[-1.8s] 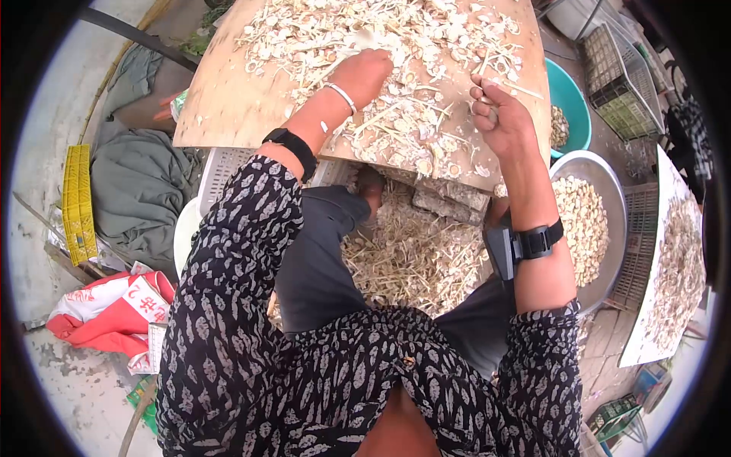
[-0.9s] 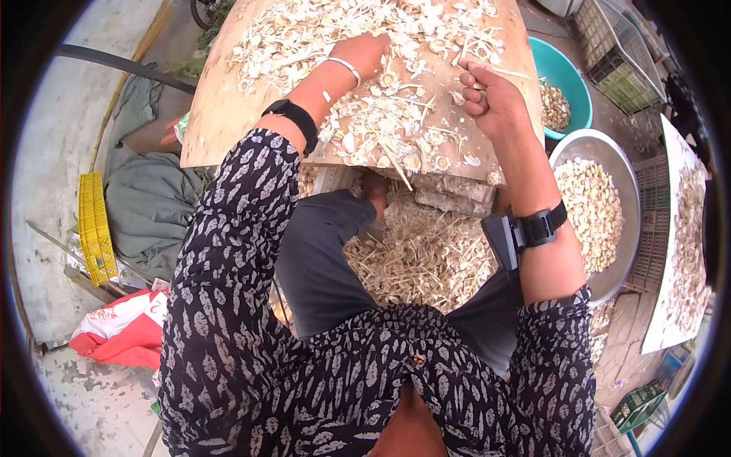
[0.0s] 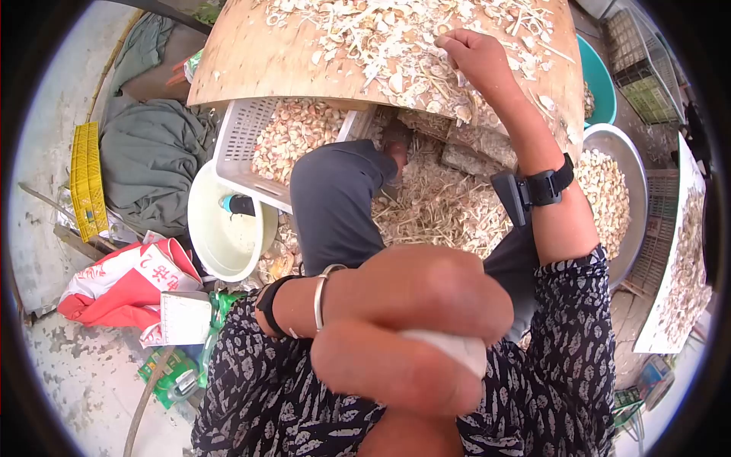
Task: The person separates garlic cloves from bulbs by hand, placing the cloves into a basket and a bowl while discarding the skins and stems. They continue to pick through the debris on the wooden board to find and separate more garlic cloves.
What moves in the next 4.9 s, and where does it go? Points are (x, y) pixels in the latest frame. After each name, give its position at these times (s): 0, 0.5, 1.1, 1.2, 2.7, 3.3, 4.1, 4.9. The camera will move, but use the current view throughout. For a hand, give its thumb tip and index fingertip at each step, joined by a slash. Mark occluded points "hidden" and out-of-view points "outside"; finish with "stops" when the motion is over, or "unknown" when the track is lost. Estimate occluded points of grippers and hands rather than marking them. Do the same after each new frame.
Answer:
small garlic clove: hidden (396, 69) (666, 170) hidden hidden hidden hidden hidden
slender white garlic clove: hidden hidden hidden hidden hidden (385, 21) hidden (320, 251)
left hand: (430, 411)/(479, 352) (230, 440)/(233, 421) (182, 456)/(156, 443) outside/(143, 444) (231, 121)/(232, 109) (388, 30)/(384, 17) outside (338, 256)/(335, 243)
right hand: (443, 39)/(442, 47) (402, 76)/(409, 69) (659, 163)/(658, 154) (647, 199)/(649, 196) (298, 64)/(308, 62) (457, 37)/(459, 37) (480, 226)/(356, 232) (432, 245)/(417, 234)

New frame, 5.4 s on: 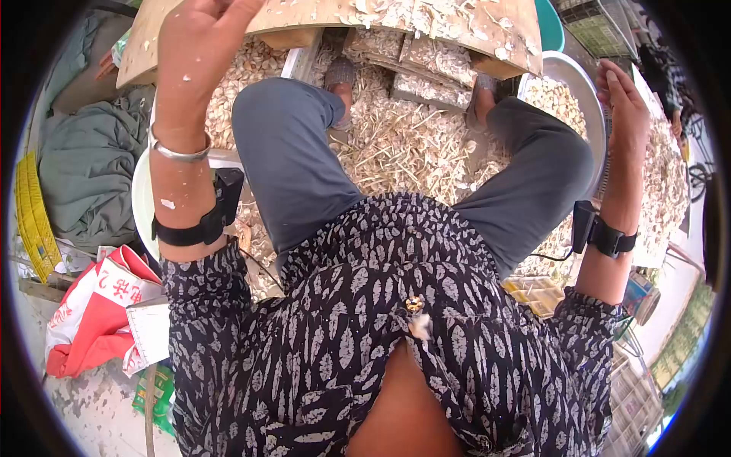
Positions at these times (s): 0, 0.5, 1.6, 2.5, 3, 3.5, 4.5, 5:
left hand: outside outside (414, 106)/(414, 96) outside (439, 2)/outside outside outside outside
right hand: (609, 71)/(603, 60) (400, 134)/(394, 136) (428, 92)/(411, 97) outside outside outside outside outside

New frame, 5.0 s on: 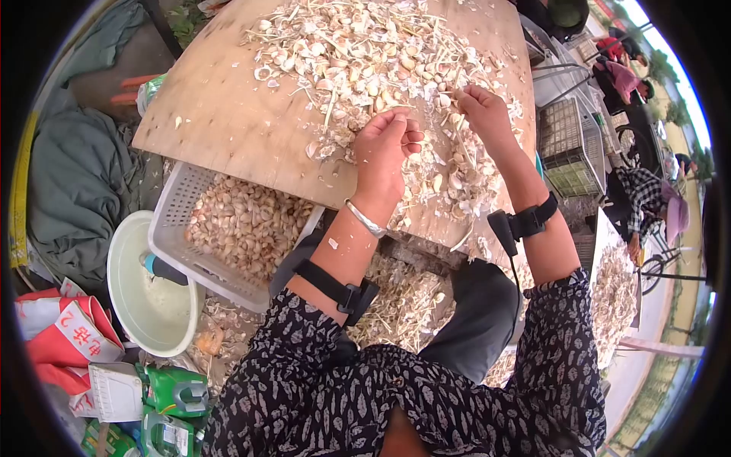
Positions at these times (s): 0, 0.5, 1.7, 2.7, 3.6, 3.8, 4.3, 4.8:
handful of garlic cloves: hidden (386, 143) (356, 138) (333, 134) (354, 134) (351, 131) (359, 133) (375, 141)
tan garlic clove: hidden hidden hidden hidden (334, 61) (339, 53) (439, 87) hidden
left hand: (401, 116)/(408, 111) (380, 114)/(392, 114) (340, 110)/(350, 111) (317, 111)/(327, 114) (334, 110)/(346, 109) (332, 107)/(343, 108) (340, 108)/(350, 109) (358, 122)/(367, 125)
right hand: (460, 94)/(455, 99) (398, 75)/(400, 71) (465, 332)/(462, 317) (376, 107)/(378, 103) (340, 57)/(341, 54) (346, 52)/(344, 53) (449, 76)/(416, 71) outside

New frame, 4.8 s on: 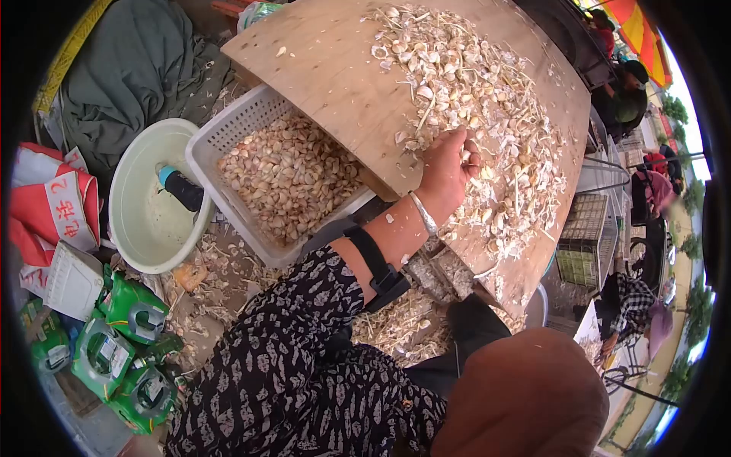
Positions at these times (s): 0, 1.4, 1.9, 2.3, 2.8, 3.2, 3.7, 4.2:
white garlic clove: hidden (434, 88) (459, 231) (507, 303) hidden hidden hidden hidden
pale garlic clove: hidden (515, 158) (518, 226) (512, 300) hidden hidden hidden hidden
left hand: (460, 134)/(465, 140) (434, 96)/(435, 82) (455, 237)/(462, 223) (505, 309)/(506, 279) (490, 154)/(488, 148) (540, 240)/(542, 231) outside (439, 76)/(437, 70)
right hand: outside (513, 164)/(516, 153) outside (524, 301)/(513, 283) (529, 206)/(519, 213) (490, 166)/(491, 170) (503, 151)/(498, 149) (479, 105)/(477, 106)

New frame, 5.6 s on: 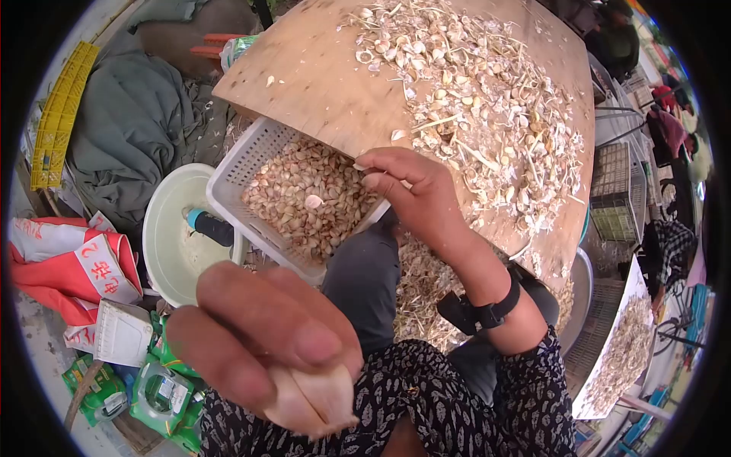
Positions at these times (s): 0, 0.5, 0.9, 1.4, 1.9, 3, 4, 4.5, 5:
large pinkish garlic clove: (311, 398) (324, 251) (329, 213) hidden hidden hidden hidden hidden hidden
tan garlic clove: hidden (446, 109) (564, 321) hidden hidden hidden hidden hidden hidden
cream garlic clove: hidden hidden hidden hidden (414, 71) outside hidden hidden hidden
handful of peeled garlic cloves: hidden hidden hidden hidden hidden hidden hidden (467, 155) (475, 142)
left hand: (261, 387)/(249, 344) outside (304, 206)/(310, 200) (433, 96)/(438, 96) (402, 67)/(410, 60) outside (478, 145)/(486, 154) (463, 125)/(477, 134) (464, 117)/(476, 124)
right hand: (375, 173)/(370, 162) (450, 107)/(454, 105) (557, 336)/(564, 300) (605, 385)/(605, 379) (439, 134)/(441, 128) (544, 230)/(540, 212) (515, 150)/(513, 147) (501, 147)/(497, 139) (506, 108)/(504, 107)

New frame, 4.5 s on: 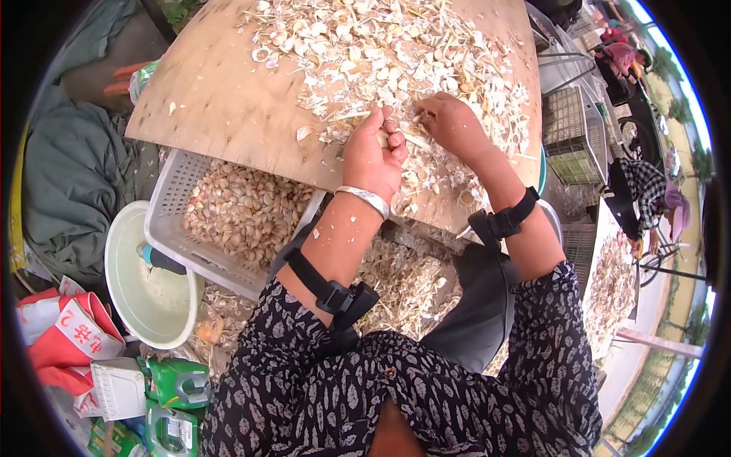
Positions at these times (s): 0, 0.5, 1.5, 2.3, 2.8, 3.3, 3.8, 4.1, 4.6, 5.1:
handful of peeled garlic cloves: (383, 138) (389, 122) hidden hidden (328, 87) (358, 101) (363, 103) (366, 104) (371, 106) (351, 102)
small yellowish garlic clove: hidden hidden hidden hidden hidden (430, 31) (395, 87) (405, 92) hidden hidden
left hand: (372, 106)/(391, 112) (371, 97)/(389, 101) (404, 99)/(406, 95) (386, 79)/(383, 85) (312, 62)/(325, 51) (351, 74)/(353, 70) (397, 89)/(396, 86) (394, 89)/(394, 91) (363, 81)/(367, 84) (335, 80)/(341, 80)
right hand: (426, 119)/(420, 111) (425, 73)/(423, 73) (432, 74)/(429, 79) (400, 70)/(395, 75) (373, 45)/(370, 40) (433, 24)/(422, 23) (404, 80)/(400, 85) (413, 82)/(414, 91) (415, 56)/(417, 55) (358, 55)/(369, 55)

